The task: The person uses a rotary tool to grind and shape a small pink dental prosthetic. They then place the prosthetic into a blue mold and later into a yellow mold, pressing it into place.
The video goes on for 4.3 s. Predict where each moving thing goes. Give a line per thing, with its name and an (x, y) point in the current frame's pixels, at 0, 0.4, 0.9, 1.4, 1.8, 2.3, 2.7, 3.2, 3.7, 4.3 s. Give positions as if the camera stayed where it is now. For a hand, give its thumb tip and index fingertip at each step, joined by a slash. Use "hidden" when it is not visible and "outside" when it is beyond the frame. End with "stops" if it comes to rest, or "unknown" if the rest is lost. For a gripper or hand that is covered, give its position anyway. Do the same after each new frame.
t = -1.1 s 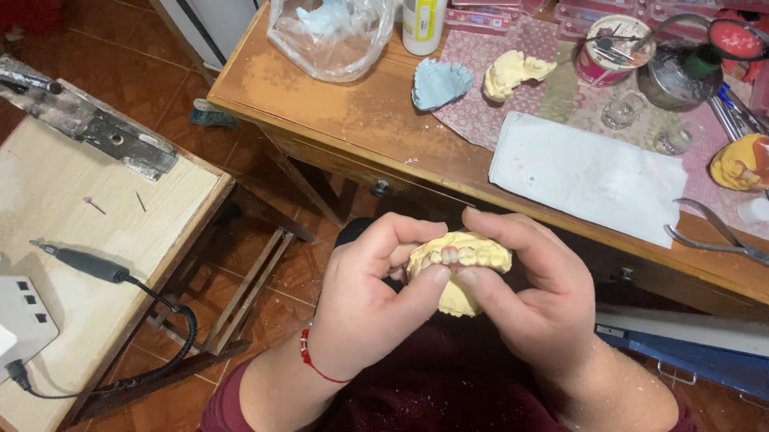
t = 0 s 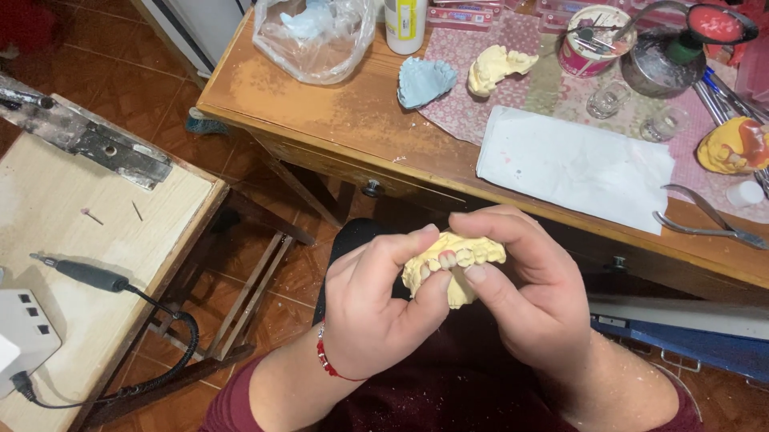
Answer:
yellow dental cast with pink prosthetic: (453, 264) (443, 281) (439, 277) (445, 277) (442, 259) (449, 257) (450, 260) (452, 276) (454, 280) (443, 267)
left hand: (449, 268)/(429, 236) (419, 250)/(428, 238) (414, 237)/(429, 244) (388, 224)/(429, 241) (437, 264)/(431, 217) (436, 260)/(444, 231) (429, 257)/(450, 229) (436, 284)/(457, 257) (445, 276)/(464, 264) (459, 272)/(443, 225)
right hand: (471, 272)/(463, 227) (464, 287)/(452, 221) (470, 282)/(454, 222) (485, 275)/(463, 220) (474, 279)/(471, 229) (454, 272)/(468, 221) (455, 269)/(459, 230) (458, 312)/(476, 255) (464, 310)/(475, 264) (472, 290)/(469, 241)

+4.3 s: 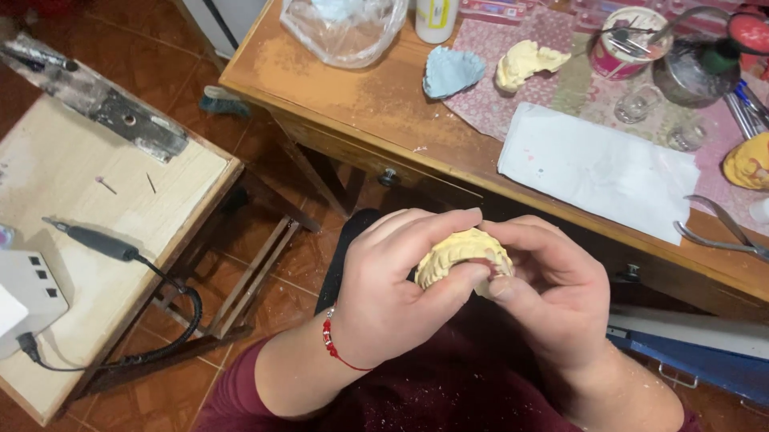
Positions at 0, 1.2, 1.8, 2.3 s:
yellow dental cast with pink prosthetic: (464, 258) (455, 256) (457, 254) (514, 141)
left hand: (483, 264)/(471, 215) (456, 265)/(456, 218) (470, 259)/(466, 207) (528, 166)/(513, 131)
right hand: (490, 284)/(490, 235) (477, 290)/(490, 236) (536, 194)/(436, 201) (585, 96)/(481, 96)

